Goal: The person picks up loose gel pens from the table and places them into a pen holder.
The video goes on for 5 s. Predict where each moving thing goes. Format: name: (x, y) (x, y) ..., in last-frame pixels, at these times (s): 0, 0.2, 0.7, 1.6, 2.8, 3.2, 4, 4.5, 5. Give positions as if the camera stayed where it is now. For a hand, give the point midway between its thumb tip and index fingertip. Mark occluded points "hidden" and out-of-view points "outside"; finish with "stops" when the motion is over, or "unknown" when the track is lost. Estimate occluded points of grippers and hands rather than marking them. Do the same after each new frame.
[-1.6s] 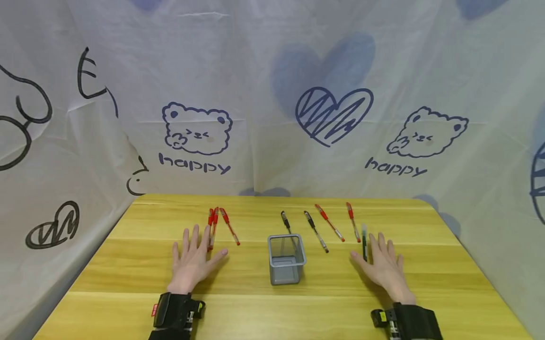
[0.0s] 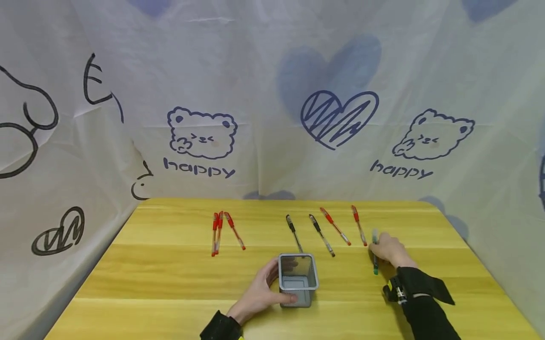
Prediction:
dark green pen with clear cap: (376, 252) (376, 253) (377, 246) (374, 234) (325, 230) (312, 233) (290, 247) (286, 282) (286, 282)
right hand: (368, 244) (371, 244) (372, 235) (367, 228) (319, 228) (306, 233) (286, 246) (302, 240) (347, 235)

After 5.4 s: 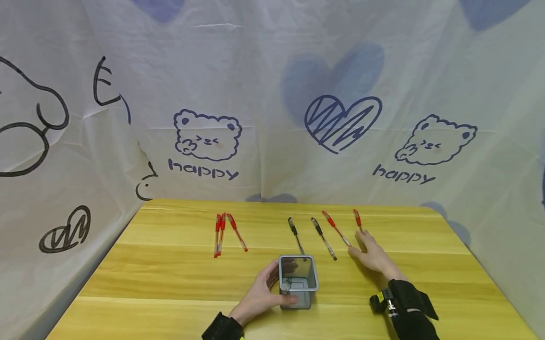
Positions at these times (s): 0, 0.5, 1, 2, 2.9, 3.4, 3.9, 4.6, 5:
red gel pen: (360, 228) (360, 228) (364, 235) (366, 247) (366, 248) (364, 248) (356, 246) (352, 230) (349, 228)
right hand: (347, 236) (349, 237) (352, 243) (359, 255) (362, 249) (357, 249) (349, 245) (344, 230) (340, 230)

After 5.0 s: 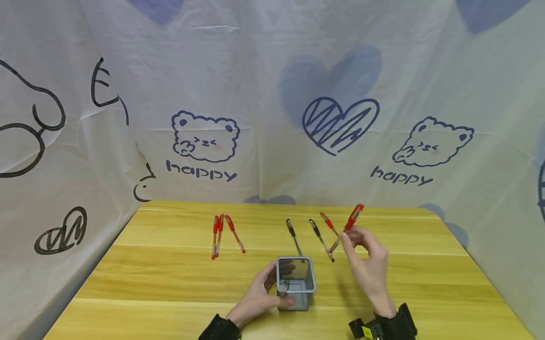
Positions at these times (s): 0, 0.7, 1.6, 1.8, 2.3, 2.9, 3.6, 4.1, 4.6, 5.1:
red gel pen: (347, 230) (318, 242) (296, 262) (294, 264) (288, 280) stops
right hand: (338, 232) (310, 243) (294, 262) (291, 264) (297, 261) (330, 252) (332, 244) (327, 238) (325, 240) (328, 243)

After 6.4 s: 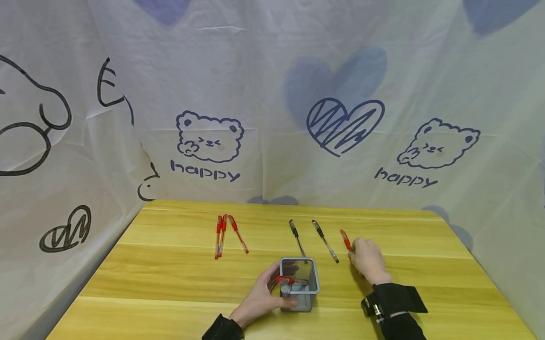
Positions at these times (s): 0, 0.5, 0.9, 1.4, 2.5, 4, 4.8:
red gel pen: (350, 249) (352, 252) (354, 251) (357, 244) (356, 228) (294, 270) (294, 270)
right hand: (344, 250) (348, 254) (349, 251) (350, 241) (344, 231) (304, 255) (322, 253)

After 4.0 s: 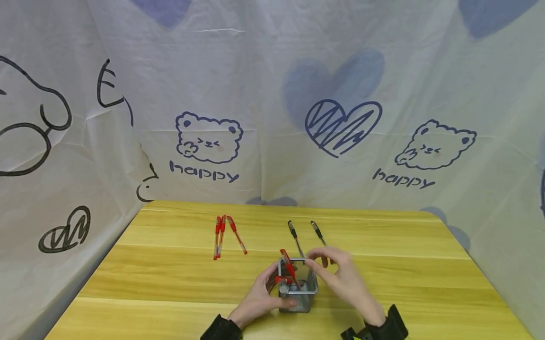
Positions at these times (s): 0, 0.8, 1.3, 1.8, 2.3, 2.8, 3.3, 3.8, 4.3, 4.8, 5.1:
black gel pen: (323, 241) (323, 241) (323, 241) (323, 241) (327, 245) (330, 251) (335, 262) (334, 262) (335, 262) (338, 262) (339, 262)
right hand: (302, 255) (321, 254) (319, 256) (320, 259) (325, 262) (328, 265) (331, 271) (332, 264) (331, 262) (334, 261) (335, 261)

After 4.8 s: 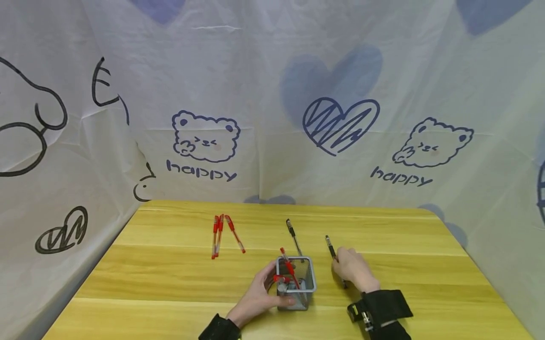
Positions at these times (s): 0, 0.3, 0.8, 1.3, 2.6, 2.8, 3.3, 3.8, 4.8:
black gel pen: (336, 260) (337, 260) (338, 261) (339, 260) (333, 238) (334, 234) (333, 231) (308, 248) (293, 262)
right hand: (332, 259) (333, 259) (333, 257) (334, 255) (329, 235) (329, 233) (325, 233) (305, 247) (299, 258)

